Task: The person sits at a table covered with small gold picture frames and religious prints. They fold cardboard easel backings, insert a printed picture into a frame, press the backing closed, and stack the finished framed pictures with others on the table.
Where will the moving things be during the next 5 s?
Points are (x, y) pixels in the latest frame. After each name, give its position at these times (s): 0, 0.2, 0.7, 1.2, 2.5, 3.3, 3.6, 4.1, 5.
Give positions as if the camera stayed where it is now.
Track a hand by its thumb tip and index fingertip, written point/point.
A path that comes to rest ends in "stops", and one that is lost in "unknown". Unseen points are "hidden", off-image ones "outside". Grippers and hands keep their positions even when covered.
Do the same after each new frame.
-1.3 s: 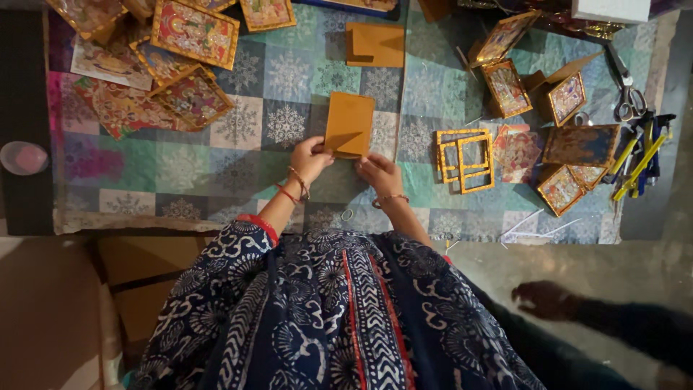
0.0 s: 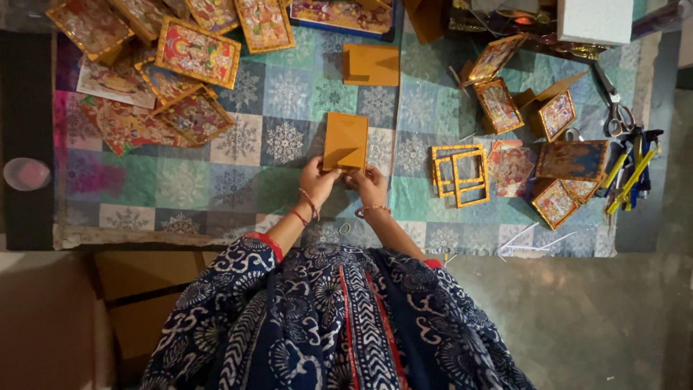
orange cardboard easel backing: (345, 142) (345, 142) (347, 152) (299, 104) (269, 98) stops
empty gold picture frame: (470, 179) (470, 179) (470, 179) (470, 179) (470, 179) (445, 155) (354, 151) (333, 170) (339, 161)
left hand: (343, 162)/(335, 149) (341, 162)/(334, 150) (328, 174)/(327, 156) (273, 124)/(273, 113) (241, 99)/(229, 73) (326, 163)/(318, 131) (332, 164)/(326, 145) (319, 180)/(312, 160) (326, 169)/(324, 154)
right hand: (351, 164)/(354, 158) (350, 165)/(354, 159) (371, 147)/(367, 147) (367, 146)/(364, 140) (395, 170)/(396, 165) (443, 184)/(446, 177) (385, 142)/(384, 141) (501, 30)/(489, 35) (364, 197)/(361, 190)

